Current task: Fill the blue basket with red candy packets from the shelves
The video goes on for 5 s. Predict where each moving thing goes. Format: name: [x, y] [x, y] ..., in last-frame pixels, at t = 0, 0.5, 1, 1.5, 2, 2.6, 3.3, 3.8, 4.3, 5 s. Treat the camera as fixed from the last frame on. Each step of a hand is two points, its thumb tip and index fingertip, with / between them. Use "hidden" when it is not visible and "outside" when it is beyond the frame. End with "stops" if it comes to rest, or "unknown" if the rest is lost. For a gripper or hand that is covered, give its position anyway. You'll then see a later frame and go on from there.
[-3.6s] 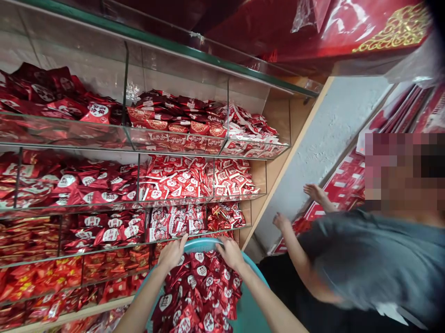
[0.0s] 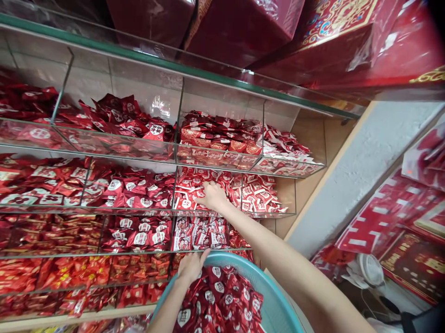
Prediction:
blue plastic basket: [226, 302] [227, 305] [228, 324] outside outside outside outside outside [229, 321] [227, 300]
red and white candy packets: hidden hidden [239, 214] [279, 315] [274, 327] outside stops
right hand: [195, 199]/[204, 188] [194, 198]/[202, 186] [231, 219]/[235, 199] outside/[262, 315] outside [271, 328]/outside outside [276, 314]/[267, 315] [230, 209]/[223, 202] [217, 197]/[222, 198]

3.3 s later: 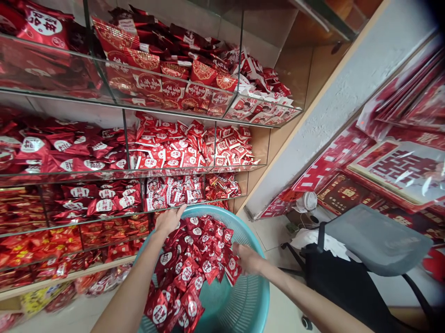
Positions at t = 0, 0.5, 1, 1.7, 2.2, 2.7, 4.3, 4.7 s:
blue plastic basket: [203, 276] [203, 270] [204, 255] [202, 242] [202, 240] [201, 241] [204, 247] [203, 248]
red and white candy packets: hidden hidden hidden hidden hidden hidden [173, 153] [176, 133]
right hand: [239, 262]/[232, 258] [241, 242]/[234, 245] [198, 165]/[190, 158] [183, 154]/[189, 154] [168, 155]/[175, 156] [166, 159]/[171, 155] [166, 155]/[182, 156] [188, 136]/[191, 141]

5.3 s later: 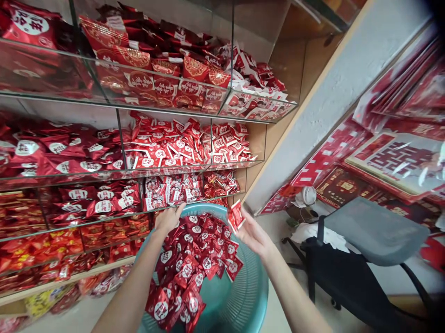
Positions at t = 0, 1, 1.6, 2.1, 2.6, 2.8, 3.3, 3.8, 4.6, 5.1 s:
blue plastic basket: [202, 274] [205, 271] [204, 272] [205, 270] [204, 272] [204, 270] [204, 253] [202, 242] [212, 251] [221, 254]
red and white candy packets: [236, 216] [239, 262] [241, 257] [246, 258] [234, 249] [234, 250] [247, 253] stops
red and white candy packets: hidden hidden hidden hidden hidden hidden hidden hidden [189, 129] [211, 155]
left hand: [185, 205]/[179, 216] [184, 205]/[179, 216] [185, 205]/[179, 215] [184, 205]/[179, 216] [184, 205]/[178, 217] [184, 206]/[178, 218] [182, 207]/[178, 217] [181, 209]/[178, 216] [199, 207]/[195, 210] [204, 204]/[201, 209]
right hand: [240, 210]/[233, 212] [242, 272]/[238, 263] [242, 269]/[235, 257] [245, 272]/[244, 262] [235, 249]/[228, 243] [235, 247]/[232, 244] [198, 171]/[198, 173] [184, 141]/[188, 131] [189, 133]/[191, 125] [213, 157]/[211, 155]

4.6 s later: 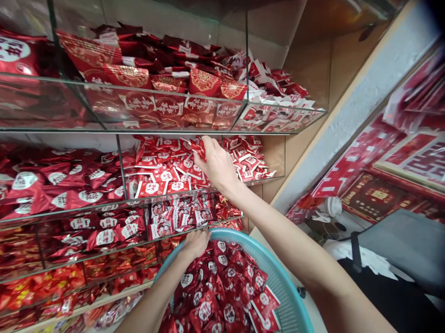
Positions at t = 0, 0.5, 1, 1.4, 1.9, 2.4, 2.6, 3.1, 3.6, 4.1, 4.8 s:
blue plastic basket: [229, 290] [240, 294] [242, 298] [242, 300] [241, 310] [232, 330] outside outside outside outside [180, 311]
red and white candy packets: [199, 149] [227, 182] [316, 245] [313, 265] [318, 274] outside stops
left hand: [212, 231]/[207, 234] [216, 227]/[213, 231] [217, 226]/[213, 231] [217, 227]/[212, 232] [215, 228]/[210, 230] [199, 236]/[195, 236] [188, 244]/[184, 244] [162, 269]/[158, 269] [133, 271]/[130, 281] [121, 269]/[118, 271] [154, 247]/[148, 252]
right hand: [198, 152]/[200, 143] [229, 182]/[226, 178] [282, 261]/[281, 264] [281, 285]/[287, 270] [281, 284]/[281, 270] [276, 272]/[277, 275] [264, 272]/[259, 264] [272, 272]/[267, 253] [247, 307]/[247, 312] [219, 311]/[217, 311] [240, 288]/[236, 285]

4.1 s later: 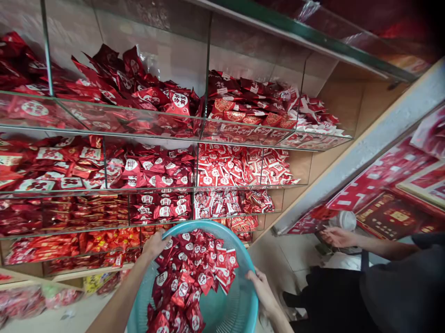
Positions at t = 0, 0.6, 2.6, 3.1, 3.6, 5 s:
blue plastic basket: [195, 282] [215, 272] [238, 278] [184, 288] [185, 300] [178, 313]
left hand: [170, 236]/[166, 238] [193, 225]/[185, 229] [209, 208]/[199, 216] [159, 231]/[149, 242] [161, 229]/[152, 238] [161, 227]/[152, 232]
right hand: [248, 275]/[246, 275] [263, 263]/[258, 262] unknown

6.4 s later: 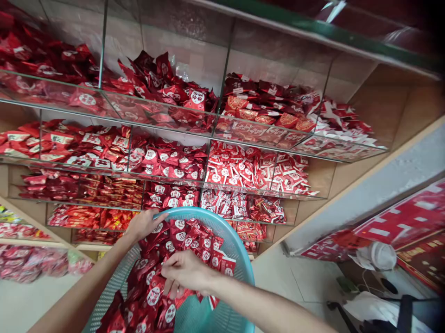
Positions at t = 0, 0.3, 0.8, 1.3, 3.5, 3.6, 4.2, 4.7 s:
blue plastic basket: [175, 281] [175, 280] [181, 284] [182, 282] hidden [193, 249] stops
left hand: [167, 214]/[160, 218] [171, 212]/[163, 216] [178, 212]/[170, 215] [179, 212]/[170, 213] unknown
right hand: [158, 272]/[160, 279] [224, 245]/[219, 247] [204, 313]/[203, 316] [238, 264]/[233, 266] [250, 169]/[247, 165] [240, 172]/[236, 169] [232, 182]/[233, 182] [234, 183]/[241, 183]

